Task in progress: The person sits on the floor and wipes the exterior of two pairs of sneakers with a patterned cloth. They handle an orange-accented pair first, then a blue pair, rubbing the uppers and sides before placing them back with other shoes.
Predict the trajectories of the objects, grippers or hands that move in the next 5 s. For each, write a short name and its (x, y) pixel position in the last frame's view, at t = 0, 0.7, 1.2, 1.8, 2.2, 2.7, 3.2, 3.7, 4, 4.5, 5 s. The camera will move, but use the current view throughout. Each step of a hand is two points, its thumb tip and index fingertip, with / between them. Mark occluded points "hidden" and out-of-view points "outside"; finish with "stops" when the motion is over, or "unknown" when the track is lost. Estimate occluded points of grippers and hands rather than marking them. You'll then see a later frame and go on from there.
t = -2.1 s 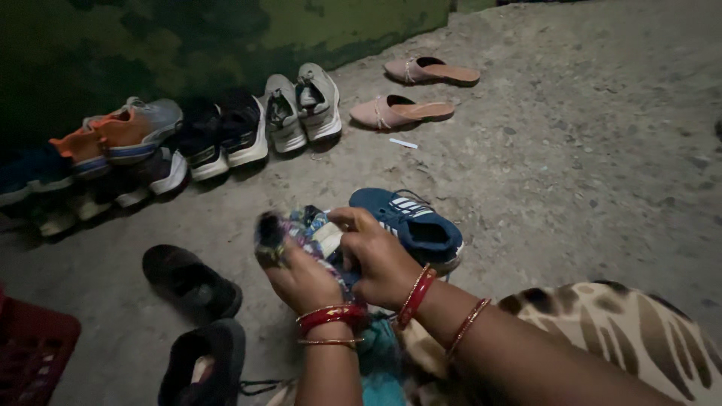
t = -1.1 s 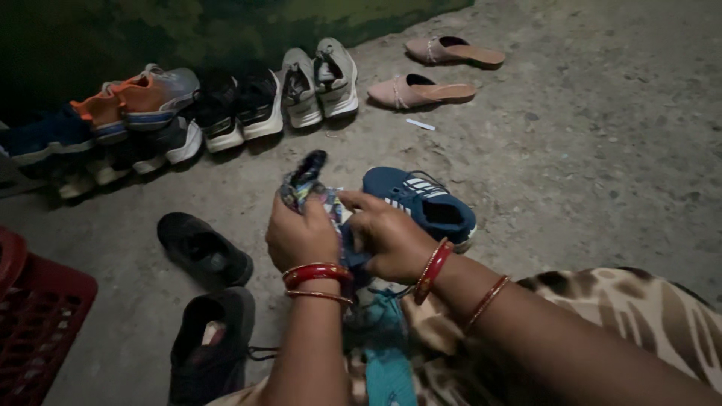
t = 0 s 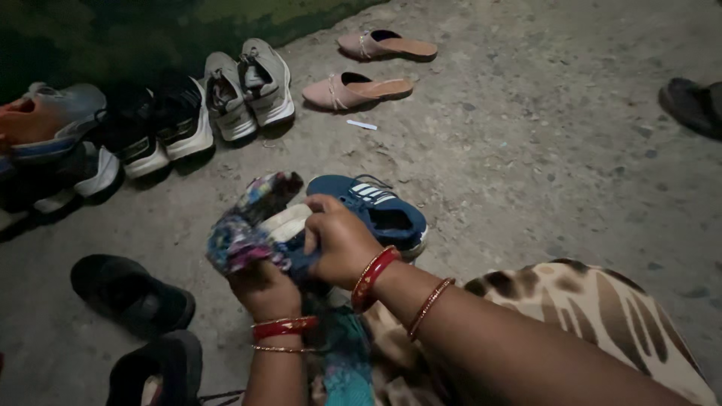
multicolored patterned cloth: (248, 228) (279, 277) (273, 265) (289, 257) (243, 294) (257, 285) (283, 252) (253, 264) (261, 257) (213, 266) (203, 294)
blue sneaker with white stripes: (298, 242) (313, 256) (302, 294) (317, 295) (289, 306) (295, 301) (312, 295) (296, 278) (294, 278) (284, 263) (273, 283)
left hand: (257, 246)/(242, 237) (255, 255)/(248, 267) (278, 270)/(249, 262) (314, 274)/(268, 265) (243, 300)/(220, 314) (240, 309)/(226, 307) (287, 269)/(260, 261) (264, 271)/(235, 268) (260, 283)/(238, 260) (269, 288)/(243, 273) (174, 293)/(166, 299)
right hand: (310, 264)/(317, 249) (329, 239)/(283, 197) (321, 283)/(285, 231) (329, 286)/(330, 273) (323, 270)/(305, 249) (321, 276)/(300, 254) (319, 274)/(303, 248) (336, 258)/(334, 236) (329, 262)/(323, 239) (329, 251)/(330, 232) (334, 268)/(322, 251)

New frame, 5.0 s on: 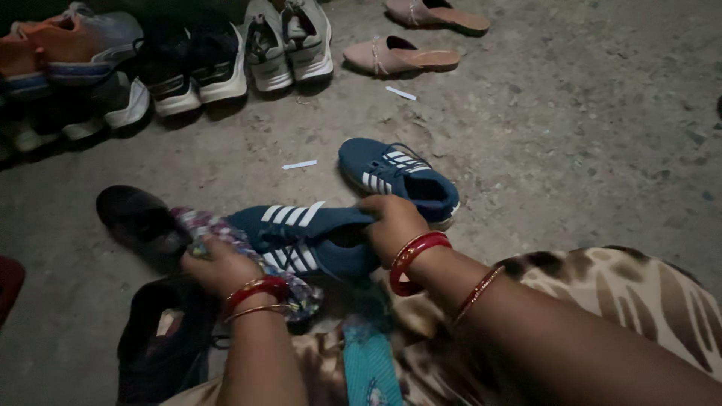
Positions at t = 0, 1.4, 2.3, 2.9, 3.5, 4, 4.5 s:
multicolored patterned cloth: (231, 239) (232, 230) (235, 275) stops
blue sneaker with white stripes: (307, 237) (313, 238) (334, 251) (335, 261) (327, 259) (335, 272) (336, 276)
left hand: (204, 232)/(195, 238) (224, 228)/(195, 240) (325, 247)/(320, 238) (314, 234)/(316, 232) (297, 228)/(305, 229) (304, 244)/(308, 241) (308, 241)/(316, 241)
right hand: (371, 230)/(358, 213) (373, 231)/(354, 222) (378, 244)/(379, 237) (339, 233)/(342, 229) (345, 171)/(343, 183) (360, 260)/(367, 247) (356, 228)/(361, 228)

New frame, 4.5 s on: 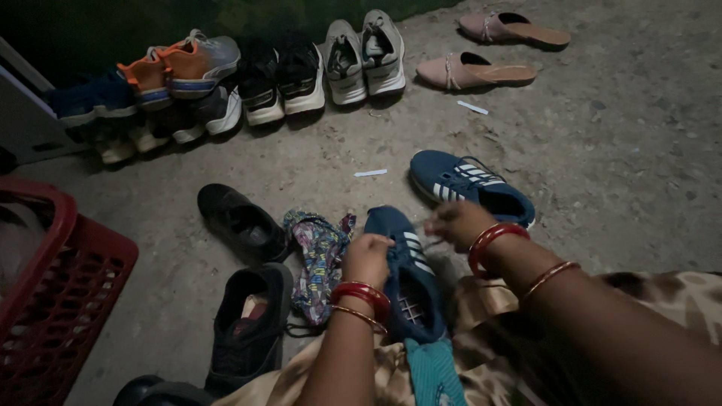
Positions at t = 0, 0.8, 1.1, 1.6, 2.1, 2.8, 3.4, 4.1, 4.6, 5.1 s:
blue sneaker with white stripes: (405, 272) (416, 262) (415, 262) (422, 257) stops
left hand: (381, 237)/(389, 237) (403, 230)/(410, 229) (398, 232)/(398, 224) (395, 246)/(395, 241) (414, 239)/(412, 228) (407, 264)/(405, 242) (414, 258)/(411, 251) (421, 248)/(419, 244) (408, 246)/(411, 245) (405, 232)/(403, 229)
right hand: (428, 228)/(432, 229) (421, 230)/(435, 234) (418, 241)/(417, 218) (445, 241)/(453, 235) (451, 246)/(441, 229) (449, 248)/(433, 230) (448, 255)/(436, 234) (447, 253)/(436, 228) (434, 256)/(440, 232) (435, 255)/(439, 233)

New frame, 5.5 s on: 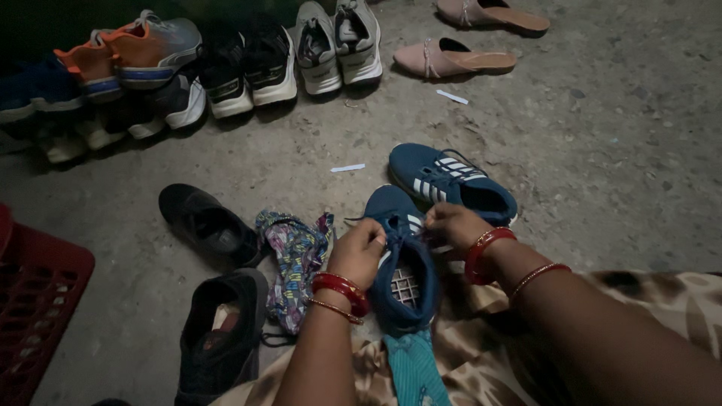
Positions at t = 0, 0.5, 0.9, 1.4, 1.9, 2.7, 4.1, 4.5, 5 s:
blue sneaker with white stripes: (400, 258) (400, 257) (396, 257) (400, 259) (415, 267) (403, 261) (409, 257) stops
left hand: (382, 237)/(381, 234) (394, 267)/(383, 259) (363, 248)/(363, 252) (363, 225)/(349, 208) (406, 249)/(409, 230) (393, 240)/(403, 231) (386, 246)/(389, 238) (382, 252)/(384, 245) (377, 249)/(382, 240)
right hand: (430, 225)/(428, 227) (436, 213)/(437, 203) (415, 220)/(404, 205) (413, 195)/(414, 208) (416, 193)/(410, 195) (472, 224)/(470, 219) (408, 216)/(406, 207) (420, 229)/(417, 201) (435, 208)/(433, 198)

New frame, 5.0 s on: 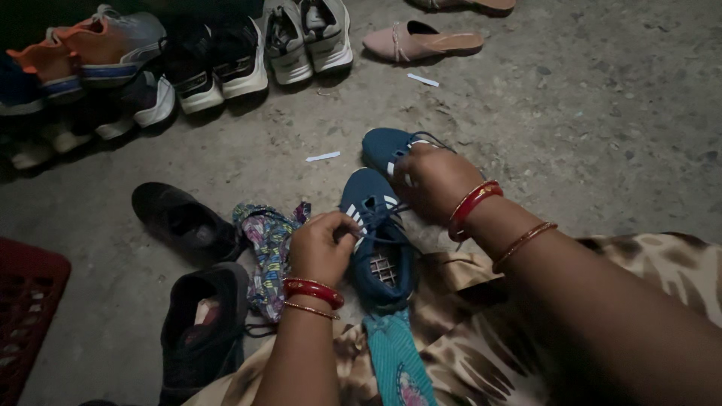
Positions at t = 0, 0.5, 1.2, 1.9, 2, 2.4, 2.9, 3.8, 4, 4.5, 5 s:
left hand: (349, 234)/(353, 226) (350, 235)/(353, 225) (359, 230)/(356, 226) (346, 246)/(345, 243) (344, 248)/(344, 246) (349, 226)/(353, 229) (356, 201)/(364, 196) (359, 215)/(368, 216) (361, 216)/(371, 221) (361, 214)/(367, 210) (356, 214)/(361, 209)
right hand: (402, 190)/(400, 181) (402, 163)/(394, 168) (383, 188)/(382, 192) (389, 208)/(386, 205) (395, 202)/(392, 200) (404, 205)/(402, 203) (390, 198)/(394, 203) (372, 210)/(370, 198) (372, 214)/(372, 205) (376, 216)/(382, 174) (373, 219)/(367, 212)

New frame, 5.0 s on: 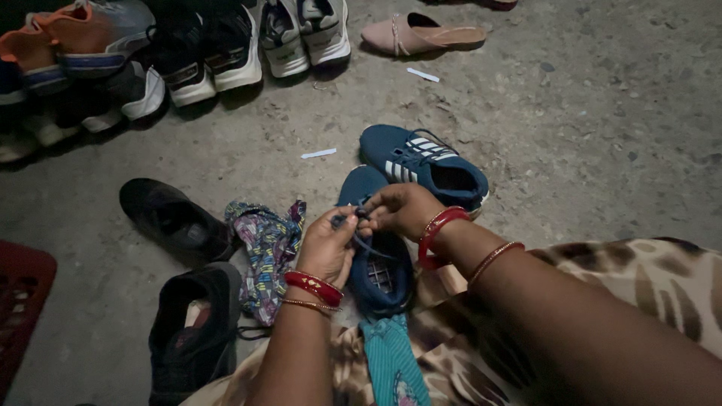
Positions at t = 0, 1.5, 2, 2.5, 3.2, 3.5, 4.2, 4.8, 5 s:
blue sneaker with white stripes: (376, 241) (384, 237) (378, 233) (372, 234) (362, 243) (366, 240) (340, 183) (271, 151) (273, 157)
blue sneaker with white stripes: (424, 166) (424, 166) (424, 166) (424, 166) (424, 166) (424, 166) (417, 159) (415, 168) (406, 175)
left hand: (355, 216)/(361, 211) (359, 225)/(365, 214) (373, 255)/(361, 244) (372, 271)/(375, 253) (368, 257)/(358, 258) (363, 270)/(334, 260) (376, 246)/(363, 217) (324, 210)/(303, 165) (362, 218)/(350, 183)
right hand: (374, 222)/(367, 215) (368, 202)/(373, 208) (394, 189)/(399, 185) (399, 184)/(403, 190) (386, 206)/(373, 171) (383, 250)/(391, 196) (401, 189)/(392, 175) (436, 181)/(439, 146) (410, 207)/(408, 157)

